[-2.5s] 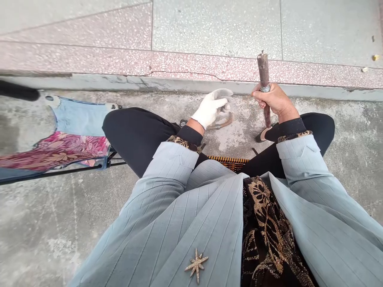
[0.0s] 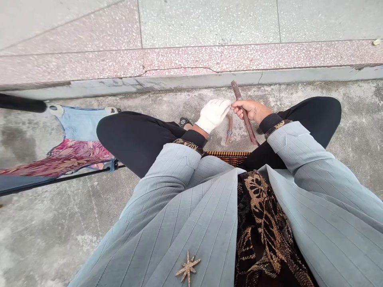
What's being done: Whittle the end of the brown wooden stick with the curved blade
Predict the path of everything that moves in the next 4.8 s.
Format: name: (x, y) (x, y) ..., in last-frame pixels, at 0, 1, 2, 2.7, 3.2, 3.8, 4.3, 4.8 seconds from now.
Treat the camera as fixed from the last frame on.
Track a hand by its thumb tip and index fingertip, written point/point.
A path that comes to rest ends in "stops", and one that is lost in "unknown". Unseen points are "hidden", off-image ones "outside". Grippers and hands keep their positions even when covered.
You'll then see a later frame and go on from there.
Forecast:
long brown stick wrapped with wire: hidden (242, 103) (286, 44) (248, 30) (237, 47) (260, 38) (262, 72) outside
left hand: (228, 111)/(232, 106) (225, 104)/(227, 109) (213, 94)/(212, 95) (250, 27)/(243, 43) (239, 31)/(232, 47) (236, 61)/(234, 67) (242, 70)/(239, 77) (251, 59)/(247, 69)

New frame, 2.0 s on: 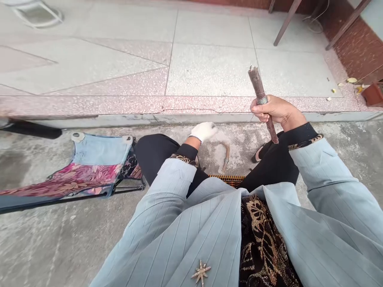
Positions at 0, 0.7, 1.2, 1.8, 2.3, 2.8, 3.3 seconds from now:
long brown stick wrapped with wire: (263, 103) (241, 98) (235, 103) (249, 98) (253, 114) (264, 78) (255, 126)
left hand: (216, 129)/(215, 129) (242, 95)/(239, 100) (236, 93)/(231, 101) (234, 107)/(233, 111) (238, 113)/(237, 117) (244, 107)/(242, 113) (235, 109)/(235, 113)
right hand: (250, 112)/(256, 110) (238, 100)/(231, 102) (236, 98)/(229, 110) (247, 94)/(243, 104) (254, 117)/(253, 119) (261, 82)/(260, 85) (258, 131)/(256, 134)

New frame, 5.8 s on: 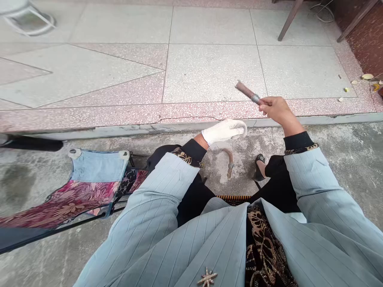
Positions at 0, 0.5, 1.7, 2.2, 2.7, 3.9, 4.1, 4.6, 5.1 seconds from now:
long brown stick wrapped with wire: (259, 101) (256, 132) (259, 136) (256, 104) (252, 128) (256, 138) (255, 138) (254, 96) (262, 104)
left hand: (246, 132)/(245, 137) (242, 126)/(240, 130) (234, 122)/(233, 127) (241, 127)/(244, 130) (237, 128)/(236, 133) (234, 122)/(234, 126) (232, 120)/(233, 123) (241, 125)/(240, 130) (232, 116)/(229, 120)
right hand: (257, 107)/(256, 106) (255, 138)/(252, 133) (261, 139)/(258, 140) (257, 112)/(252, 110) (252, 131)/(247, 131) (260, 142)/(255, 141) (260, 144)/(251, 141) (255, 103)/(253, 102) (264, 119)/(254, 117)

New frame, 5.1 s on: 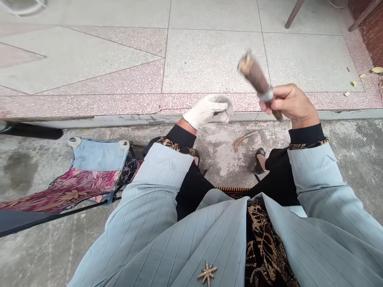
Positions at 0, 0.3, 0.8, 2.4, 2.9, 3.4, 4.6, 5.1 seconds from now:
long brown stick wrapped with wire: (266, 94) (292, 46) (329, 24) (261, 113) (267, 66) (272, 91) (274, 55) (290, 45)
left hand: (233, 107)/(230, 111) (231, 108)/(230, 113) (221, 90)/(217, 90) (233, 106)/(234, 109) (241, 112)/(238, 118) unknown
right hand: (267, 110)/(257, 108) (284, 63)/(282, 58) (321, 47)/(302, 22) (246, 112)/(245, 111) (262, 79)/(260, 76) (274, 107)/(266, 105) (270, 70)/(268, 74) (283, 60)/(277, 64)

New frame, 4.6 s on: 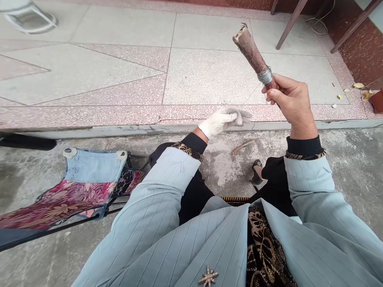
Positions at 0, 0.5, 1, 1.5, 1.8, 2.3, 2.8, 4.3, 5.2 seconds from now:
long brown stick wrapped with wire: (266, 77) (279, 70) (281, 73) (261, 129) (262, 122) (254, 133) (248, 123) (263, 94) (240, 142)
left hand: (239, 115)/(239, 123) (245, 124)/(247, 126) (245, 126)/(246, 132) (235, 115)/(231, 121) (239, 118)/(236, 123) (239, 129)/(234, 133) (247, 129)/(244, 135) (240, 127)/(240, 132) (224, 119)/(224, 123)
right hand: (264, 89)/(262, 92) (274, 81)/(270, 83) (278, 81)/(276, 88) (258, 130)/(260, 127) (264, 129)/(258, 125) (258, 136)/(256, 136) (253, 130)/(244, 126) (263, 105)/(260, 105) (246, 145)/(240, 145)

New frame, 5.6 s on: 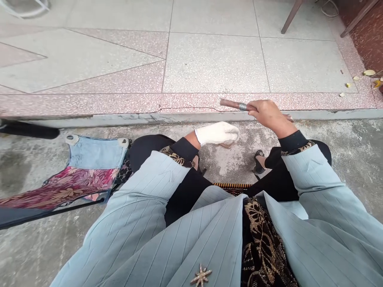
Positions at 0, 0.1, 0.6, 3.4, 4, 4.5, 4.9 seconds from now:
long brown stick wrapped with wire: (247, 108) (247, 117) (246, 121) (254, 109) (259, 120) (257, 111) (254, 111)
left hand: (237, 137)/(234, 141) (236, 140)/(232, 145) (230, 129)/(229, 133) (233, 123)/(235, 126) (233, 130)/(236, 132) (229, 122)/(232, 125) (236, 132)/(236, 135)
right hand: (250, 112)/(247, 111) (249, 121)/(247, 120) (251, 130)/(245, 128) (253, 120)/(250, 120) (258, 125)/(257, 124) (257, 120)/(254, 119) (254, 117)/(254, 117)

